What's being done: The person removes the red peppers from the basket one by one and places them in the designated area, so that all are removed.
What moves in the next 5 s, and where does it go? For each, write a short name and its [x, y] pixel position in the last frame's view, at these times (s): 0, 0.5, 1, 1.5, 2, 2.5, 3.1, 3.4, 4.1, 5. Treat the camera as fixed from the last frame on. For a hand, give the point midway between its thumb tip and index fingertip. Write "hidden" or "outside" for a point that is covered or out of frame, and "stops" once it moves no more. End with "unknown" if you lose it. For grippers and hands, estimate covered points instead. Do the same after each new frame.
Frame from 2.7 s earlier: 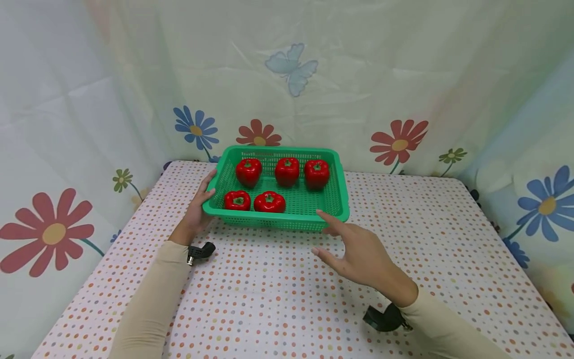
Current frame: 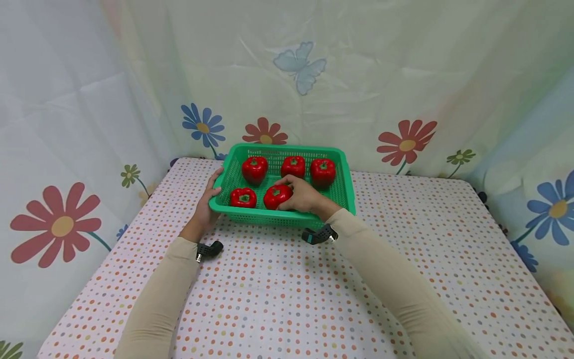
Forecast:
red bell pepper: [277, 197] [286, 187] [314, 175] [339, 166] [367, 160] [373, 164] [366, 173] stops
right hand: [288, 196] [297, 184] [326, 170] [353, 162] [381, 154] [387, 157] [381, 168] [381, 169] [380, 158] [280, 184]

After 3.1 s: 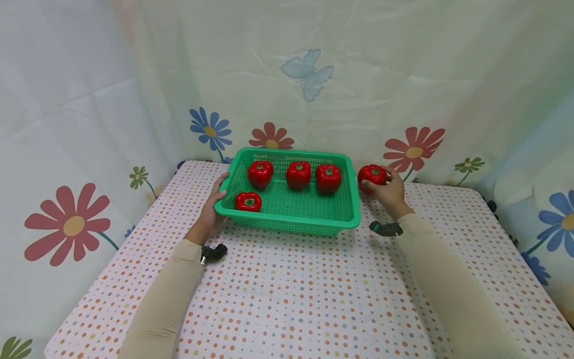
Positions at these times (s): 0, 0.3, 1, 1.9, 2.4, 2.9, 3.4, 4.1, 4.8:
right hand: [387, 173] [387, 175] [386, 163] [285, 189] [271, 195] [264, 196] [261, 199] [261, 201] [261, 193]

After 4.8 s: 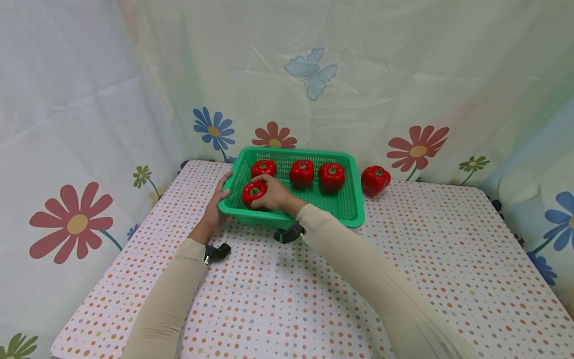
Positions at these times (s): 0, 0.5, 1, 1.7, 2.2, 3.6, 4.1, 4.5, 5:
red bell pepper: [255, 194] [262, 186] [289, 178] [353, 159] [404, 162] [408, 189] stops
right hand: [264, 192] [272, 182] [298, 173] [364, 155] [417, 154] [427, 174] [366, 161] [335, 160] [312, 160]

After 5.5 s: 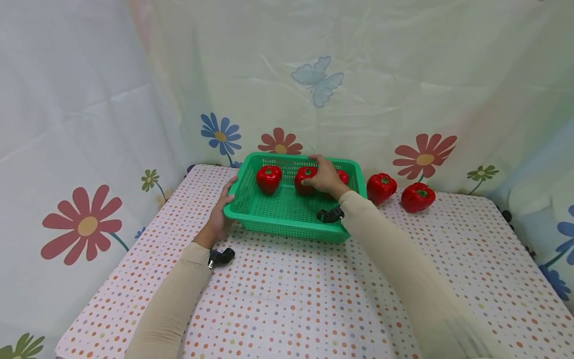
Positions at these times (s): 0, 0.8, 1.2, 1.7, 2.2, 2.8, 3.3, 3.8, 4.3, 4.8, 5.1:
red bell pepper: [306, 181] [300, 181] [300, 180] [299, 175] [300, 170] [317, 166] [360, 167] [423, 168] [468, 180] [461, 198] [460, 202]
right hand: [318, 169] [311, 175] [311, 173] [312, 169] [312, 165] [329, 160] [373, 161] [439, 162] [490, 171] [484, 193] [481, 196]

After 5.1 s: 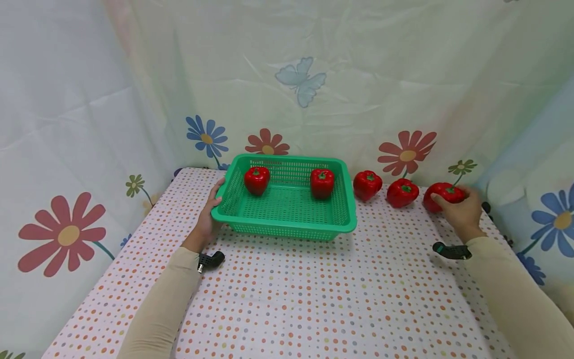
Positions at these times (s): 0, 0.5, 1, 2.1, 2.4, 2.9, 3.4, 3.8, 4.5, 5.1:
red bell pepper: [322, 183] [322, 183] [322, 183] [322, 183] [318, 183] [315, 182] [311, 183] [310, 182] [311, 180] [312, 176]
right hand: [463, 190] [459, 183] [405, 167] [332, 170] [328, 172] [330, 174] [326, 179] [323, 181] [324, 178] [323, 176]

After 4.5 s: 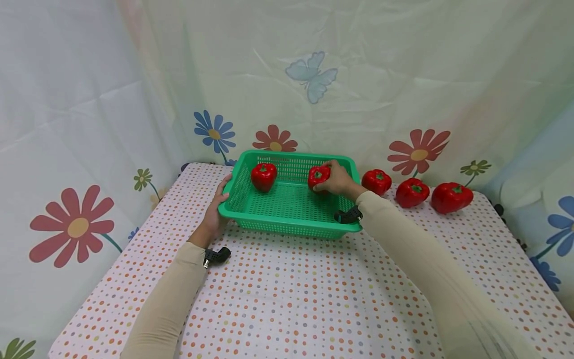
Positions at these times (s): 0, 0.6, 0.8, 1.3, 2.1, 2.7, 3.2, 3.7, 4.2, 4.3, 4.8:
red bell pepper: [319, 178] [320, 174] [321, 173] [329, 166] [368, 173] [382, 193] [380, 207] [382, 208] stops
right hand: [332, 176] [330, 174] [331, 172] [338, 162] [381, 165] [392, 185] [389, 200] [394, 202] [397, 187] [392, 178] [316, 163]

